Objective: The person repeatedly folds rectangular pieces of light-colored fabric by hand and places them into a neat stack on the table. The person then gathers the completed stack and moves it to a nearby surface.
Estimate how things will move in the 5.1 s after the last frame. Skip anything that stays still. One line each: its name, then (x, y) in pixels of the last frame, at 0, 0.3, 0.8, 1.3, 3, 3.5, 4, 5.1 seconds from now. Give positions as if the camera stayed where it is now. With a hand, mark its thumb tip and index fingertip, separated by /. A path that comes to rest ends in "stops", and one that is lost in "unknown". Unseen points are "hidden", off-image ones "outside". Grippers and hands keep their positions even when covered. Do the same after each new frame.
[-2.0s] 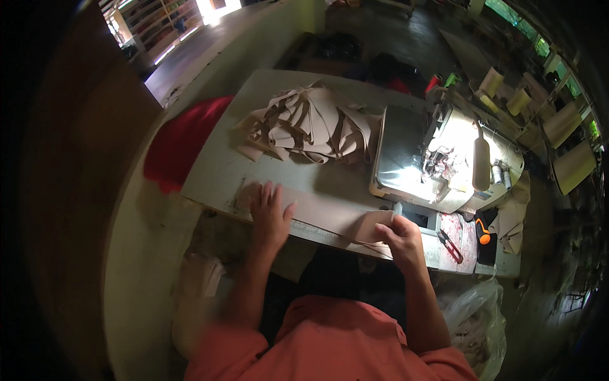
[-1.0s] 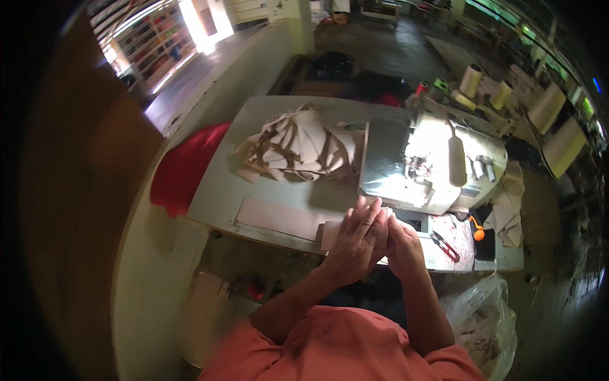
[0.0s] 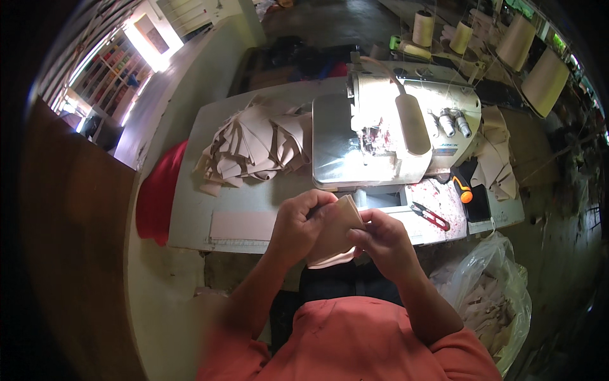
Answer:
beige fabric strip: (333, 233) (349, 187) (358, 180) (347, 167) (307, 118) stops
beige fabric strip: (249, 226) (249, 226) (249, 226) (249, 226) (298, 224) (340, 239) (336, 227) (349, 163)
left hand: (334, 205)/(333, 202) (348, 175)/(347, 168) (349, 168)/(353, 161) (337, 164)/(343, 143) (297, 221)/(282, 193) (345, 222)/(345, 210) (344, 201)/(340, 200) (334, 166)/(341, 150)
right hand: (350, 232)/(347, 224) (358, 203)/(357, 200) (366, 196)/(364, 188) (377, 196)/(372, 188) (356, 209)/(350, 209) (354, 233)/(351, 226) (357, 229)/(356, 221) (373, 197)/(367, 191)

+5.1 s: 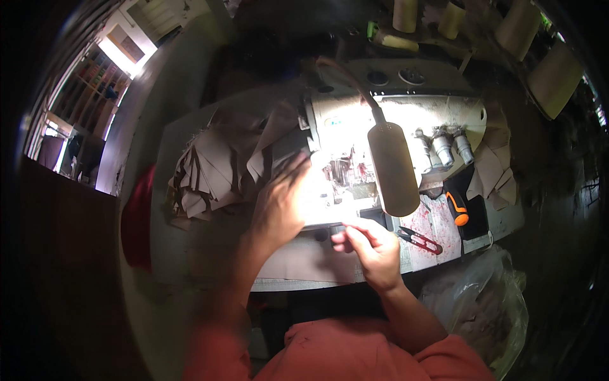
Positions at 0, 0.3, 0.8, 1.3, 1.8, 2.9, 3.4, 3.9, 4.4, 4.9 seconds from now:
beige fabric strip: (319, 195) (267, 144) (256, 161) stops
beige fabric strip: (300, 259) (300, 259) (265, 255) (264, 254) (253, 263) (322, 290) (324, 279) (323, 281) (329, 217) (328, 204)
left hand: (303, 197)/(309, 175) (292, 134)/(290, 117) (340, 263)/(335, 260) (330, 260)/(329, 259) (313, 292)/(318, 285) (314, 291)/(323, 247) (318, 274)/(318, 266) (308, 271)/(312, 266) (328, 211)/(325, 201) (321, 198)/(320, 183)
right hand: (350, 233)/(343, 224) (374, 256)/(368, 247) (381, 268)/(376, 260) (357, 249)/(360, 259) (309, 259)/(319, 258) (335, 293)/(330, 285) (334, 288)/(335, 278) (338, 291)/(339, 277) (341, 240)/(339, 232) (341, 227)/(335, 216)

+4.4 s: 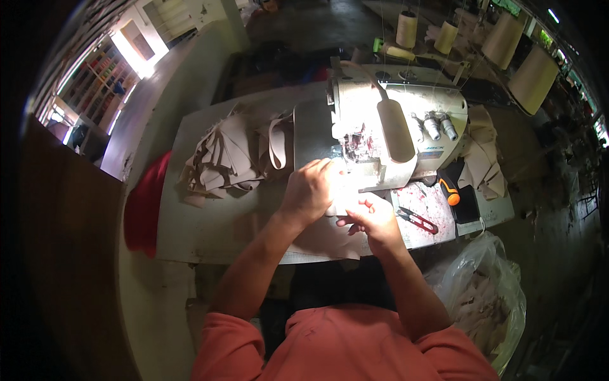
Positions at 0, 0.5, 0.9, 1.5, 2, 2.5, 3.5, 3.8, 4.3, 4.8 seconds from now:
beige fabric strip: (341, 190) (340, 181) (326, 169) (285, 136) stops
beige fabric strip: (309, 240) (309, 240) (309, 240) (293, 235) (288, 231) (337, 240) (335, 255) (329, 246) (342, 198) (345, 179)
left hand: (342, 181)/(340, 173) (336, 172)/(336, 160) (324, 163)/(330, 148) (239, 205)/(233, 201) (225, 225)/(222, 227) (324, 234)/(324, 213) (323, 241)/(324, 234) (327, 222)/(324, 218) (334, 192)/(338, 184) (334, 179)/(339, 171)
right hand: (351, 208)/(350, 204) (351, 198)/(347, 189) (375, 212)/(370, 205) (363, 235)/(370, 233) (372, 235)/(378, 227) (344, 246)/(350, 212) (349, 257)/(348, 226) (347, 244)/(343, 233) (352, 214)/(349, 205) (352, 198)/(346, 190)

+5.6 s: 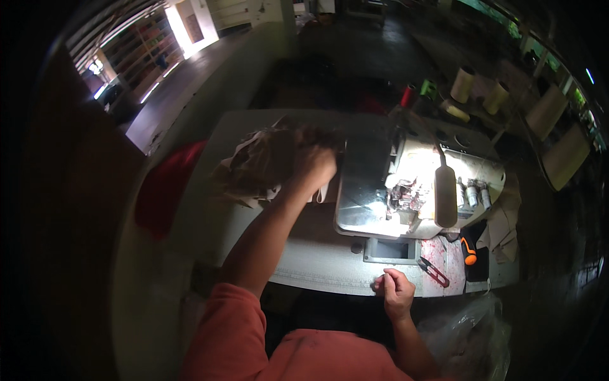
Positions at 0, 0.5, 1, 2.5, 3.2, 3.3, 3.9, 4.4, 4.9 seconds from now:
beige fabric strip: (322, 148) (307, 171) hidden hidden hidden hidden hidden hidden hidden
stack of beige fabric strips: hidden hidden (189, 326) (110, 358) (166, 320) (164, 334) (163, 334) (166, 301) (302, 276)
left hand: (338, 153)/(337, 143) (313, 180)/(307, 159) (191, 327)/(182, 321) (112, 359)/(102, 357) (195, 324)/(149, 297) (203, 330)/(147, 306) (196, 337)/(180, 276) (259, 333)/(252, 303) (220, 265)/(231, 238)
right hand: (387, 276)/(384, 272) (390, 270)/(386, 268) (397, 262)/(396, 256) (389, 277)/(387, 270) (180, 330)/(182, 280) (157, 340)/(157, 276) (123, 341)/(93, 292) (117, 339)/(79, 224) (409, 283)/(423, 245)

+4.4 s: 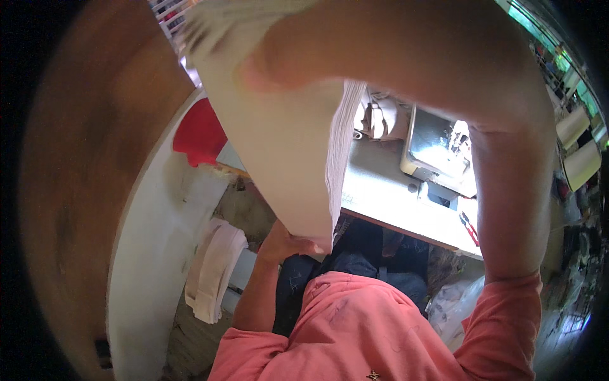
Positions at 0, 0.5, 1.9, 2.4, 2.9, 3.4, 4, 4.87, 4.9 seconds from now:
stack of beige fabric strips: (285, 143) (371, 195) (370, 185) stops
stack of beige fabric strips: hidden hidden (207, 265) (208, 267) (157, 309) (197, 256) (242, 250) (253, 188) (253, 187)
left hand: (317, 248)/(314, 216) (289, 173)/(303, 152) (241, 246)/(224, 228) (230, 238)/(222, 227) (135, 309)/(128, 306) (235, 251)/(178, 228) (265, 295)/(227, 261) (296, 278)/(274, 230) (303, 277)/(282, 232)
right hand: (386, 45)/outside (463, 215)/(473, 190) (429, 230)/(432, 212) (428, 226)/(430, 214) (412, 221)/(412, 211) (226, 271)/(221, 200) (218, 253)/(210, 215) (259, 160)/(228, 110) (262, 161)/(230, 110)

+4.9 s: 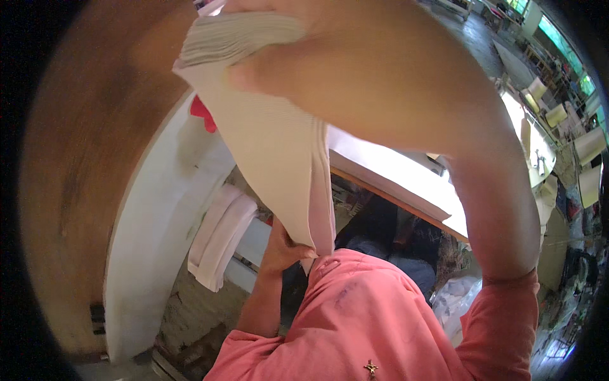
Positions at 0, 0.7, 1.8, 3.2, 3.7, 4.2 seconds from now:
stack of beige fabric strips: (276, 148) (434, 120) (377, 159) (371, 146) stops
stack of beige fabric strips: (211, 223) (211, 223) hidden (243, 232) (236, 245) (184, 269)
wide stack of beige fabric strips: (226, 240) (226, 240) hidden (236, 231) (234, 251) (234, 251)
left hand: (315, 250)/(297, 202) (307, 169)/(304, 152) (311, 157)/(319, 122) (257, 237)/(236, 226) (266, 227)/(256, 217) (159, 261)/(159, 247)
right hand: (301, 106)/(270, 53) (522, 95)/(526, 47) (432, 210)/(439, 176) (444, 209)/(449, 174) (441, 213)/(451, 179) (411, 229)/(418, 199)

